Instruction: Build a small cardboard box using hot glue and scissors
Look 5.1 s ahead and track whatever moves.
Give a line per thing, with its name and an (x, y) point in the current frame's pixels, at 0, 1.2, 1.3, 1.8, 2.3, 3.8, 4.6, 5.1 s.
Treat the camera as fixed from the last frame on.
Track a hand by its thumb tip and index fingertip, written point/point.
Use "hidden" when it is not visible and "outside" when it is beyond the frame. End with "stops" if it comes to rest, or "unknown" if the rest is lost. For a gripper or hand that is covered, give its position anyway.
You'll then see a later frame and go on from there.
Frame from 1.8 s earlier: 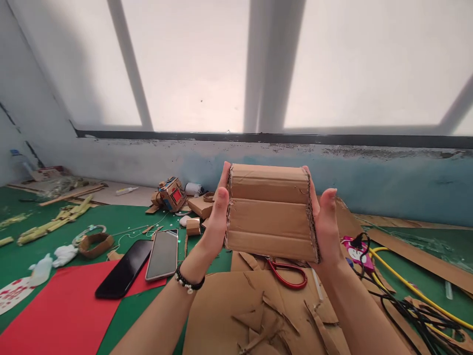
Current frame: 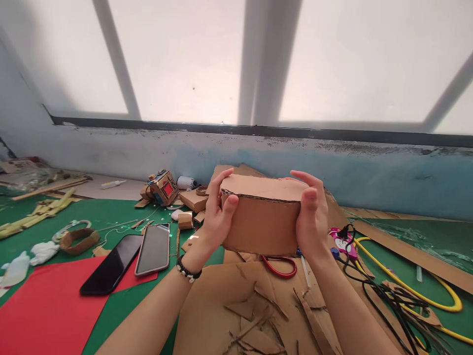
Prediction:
small cardboard box: (262, 213) (262, 206) (263, 206) (257, 204) (262, 197) (247, 199) (268, 221) (262, 219)
left hand: (238, 191)/(231, 172) (263, 209)/(230, 165) (263, 208)/(230, 166) (257, 205)/(222, 165) (236, 193)/(221, 161) (220, 188)/(210, 159) (234, 193)/(233, 173) (242, 197)/(237, 185)
right hand: (309, 188)/(290, 175) (266, 203)/(298, 166) (267, 203)/(296, 168) (263, 208)/(295, 169) (279, 200)/(310, 166) (286, 201)/(289, 167) (342, 181)/(337, 152) (277, 191)/(295, 161)

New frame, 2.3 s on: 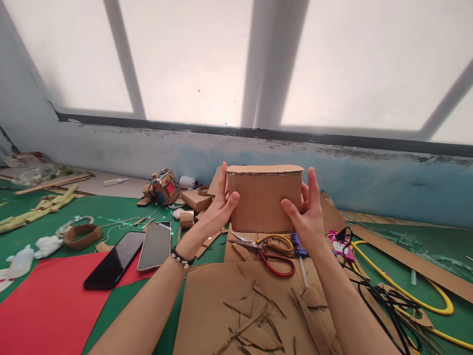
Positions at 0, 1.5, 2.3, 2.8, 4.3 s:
small cardboard box: (264, 198) (249, 199) (269, 220) (263, 219) (234, 203)
left hand: (239, 193)/(225, 162) (224, 187)/(214, 159) (237, 193)/(235, 174) (244, 198)/(239, 186) (222, 183)/(213, 180)
right hand: (280, 201)/(310, 169) (287, 202)/(290, 170) (341, 184)/(336, 157) (278, 193)/(296, 164) (242, 222)/(227, 209)

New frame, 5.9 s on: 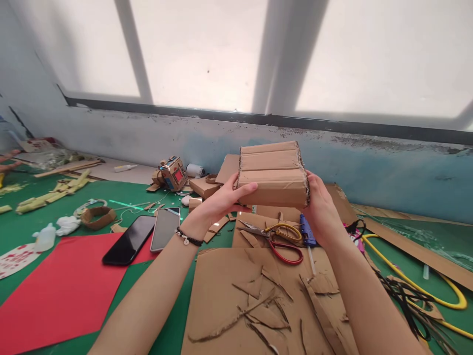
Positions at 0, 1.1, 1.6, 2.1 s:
small cardboard box: (272, 175) (267, 184) (289, 185) (276, 198)
left hand: (258, 183)/(251, 171) (271, 184)/(267, 163) (263, 179)/(257, 158) (225, 157)/(248, 163)
right hand: (310, 178)/(301, 169) (265, 193)/(270, 179) (298, 180)/(332, 152) (323, 181)/(325, 146)

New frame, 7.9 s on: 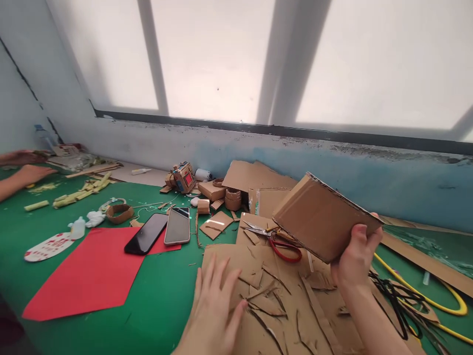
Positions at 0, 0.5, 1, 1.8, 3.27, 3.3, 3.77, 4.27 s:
small cardboard box: (325, 219) (321, 218) (315, 221) (335, 227) (336, 229) (337, 228) (329, 230) (310, 223)
large cardboard sheet: (266, 308) (265, 306) (276, 294) (274, 301) (267, 304) stops
pile of cardboard scraps: (273, 299) (273, 299) (273, 299) (298, 299) (338, 336) (339, 335) (326, 326) (326, 326)
right hand: (359, 223)/(369, 213) (358, 222)/(367, 213) (340, 223)/(365, 210) (373, 237)/(384, 230) (376, 235)/(387, 230) (376, 235)/(387, 230) (361, 235)/(377, 227) (342, 218)/(352, 209)

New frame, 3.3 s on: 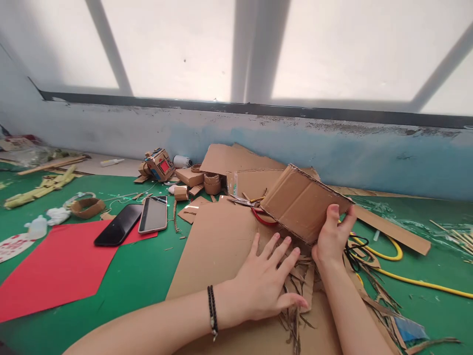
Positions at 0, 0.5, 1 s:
small cardboard box: (305, 203) (298, 206) (280, 201)
pile of cardboard scraps: (297, 293) (287, 288) (287, 288)
left hand: (312, 317)/(301, 252) (265, 304)/(257, 255) (231, 236)/(224, 204)
right hand: (335, 206)/(346, 201) (322, 206)/(338, 198) (305, 193)/(317, 184)

